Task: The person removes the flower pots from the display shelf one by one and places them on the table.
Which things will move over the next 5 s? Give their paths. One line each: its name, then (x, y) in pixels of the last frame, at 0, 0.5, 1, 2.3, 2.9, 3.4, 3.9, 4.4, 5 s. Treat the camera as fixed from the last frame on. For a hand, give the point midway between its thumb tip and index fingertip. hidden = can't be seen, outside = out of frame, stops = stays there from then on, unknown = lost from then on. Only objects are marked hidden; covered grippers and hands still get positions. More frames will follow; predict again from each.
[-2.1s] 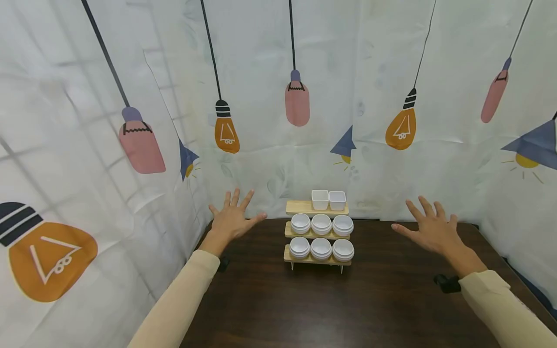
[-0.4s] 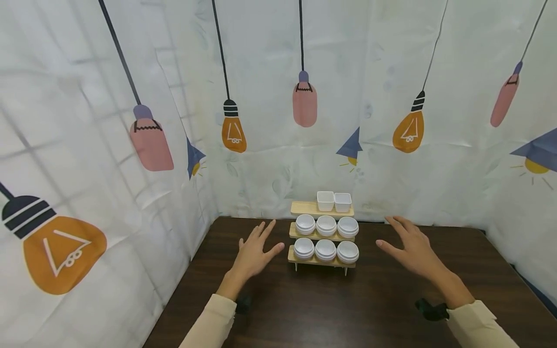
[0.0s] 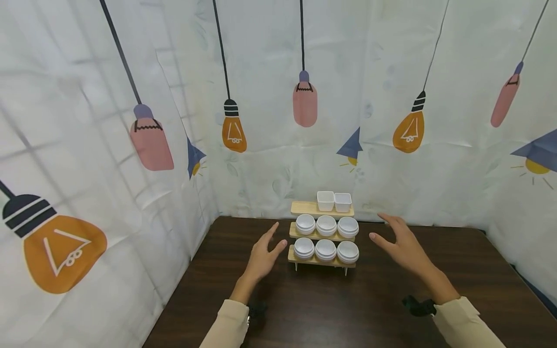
left hand: (274, 233) (276, 237) (283, 244) (285, 250) (285, 250) unknown
right hand: (369, 226) (361, 219) (355, 212) (341, 199) stops

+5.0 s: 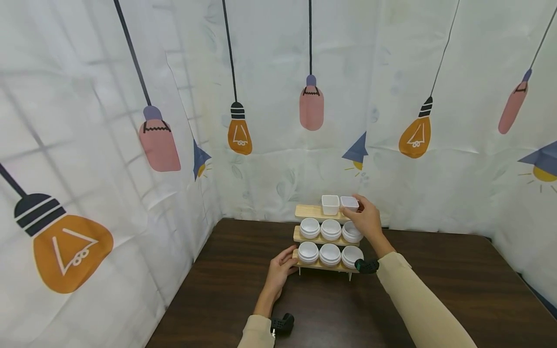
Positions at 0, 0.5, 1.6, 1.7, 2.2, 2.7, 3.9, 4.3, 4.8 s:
small white square flower pot: (349, 204) (352, 204) (368, 209) (370, 210) (378, 214) (382, 220) (387, 234) stops
right hand: (342, 202) (345, 203) (361, 208) (364, 209) (371, 213) (376, 219) (381, 235) stops

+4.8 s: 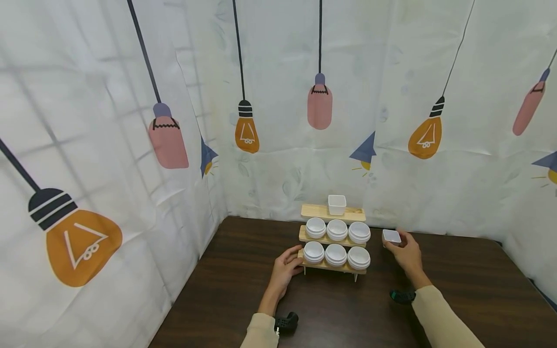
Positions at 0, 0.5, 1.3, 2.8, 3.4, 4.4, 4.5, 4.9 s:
right hand: (387, 240) (386, 240) (385, 241) (387, 242) (391, 243) (381, 234) (376, 231) (359, 220)

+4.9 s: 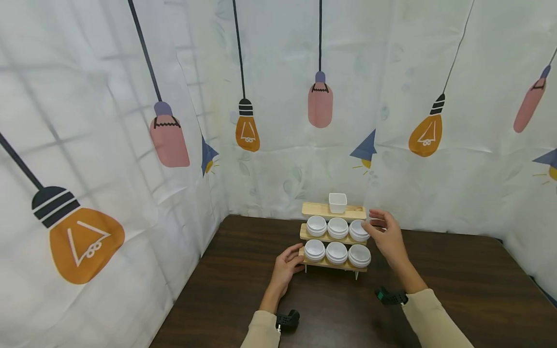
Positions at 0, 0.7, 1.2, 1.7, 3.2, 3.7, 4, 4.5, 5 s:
right hand: (360, 217) (343, 204) (338, 201) (333, 199) (329, 202) (329, 202) stops

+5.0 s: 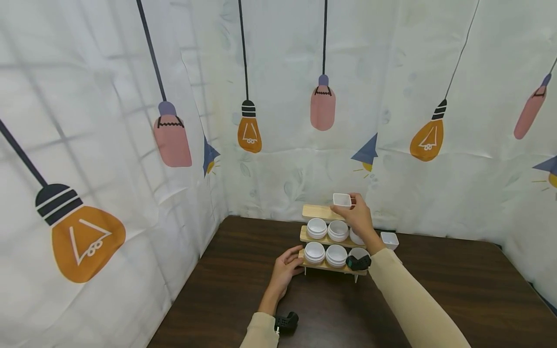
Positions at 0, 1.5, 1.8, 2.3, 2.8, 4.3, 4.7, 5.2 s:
small white square flower pot: (342, 202) (361, 206) (366, 210) (375, 215) (383, 221) (399, 241) (400, 247) (404, 253)
right hand: (333, 202) (354, 205) (359, 208) (369, 214) (376, 219) (392, 239) (394, 247) (398, 253)

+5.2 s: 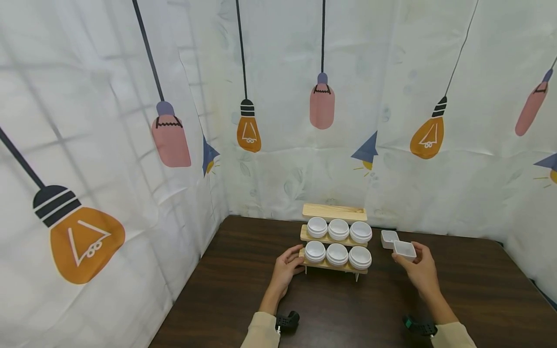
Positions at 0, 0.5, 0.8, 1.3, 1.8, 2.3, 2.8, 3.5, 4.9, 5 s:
small white square flower pot: (405, 251) (409, 253) (412, 251) (414, 249) (413, 246) (412, 244) (411, 242) stops
right hand: (399, 252) (404, 253) (407, 251) (410, 250) (409, 246) (408, 244) (406, 243) stops

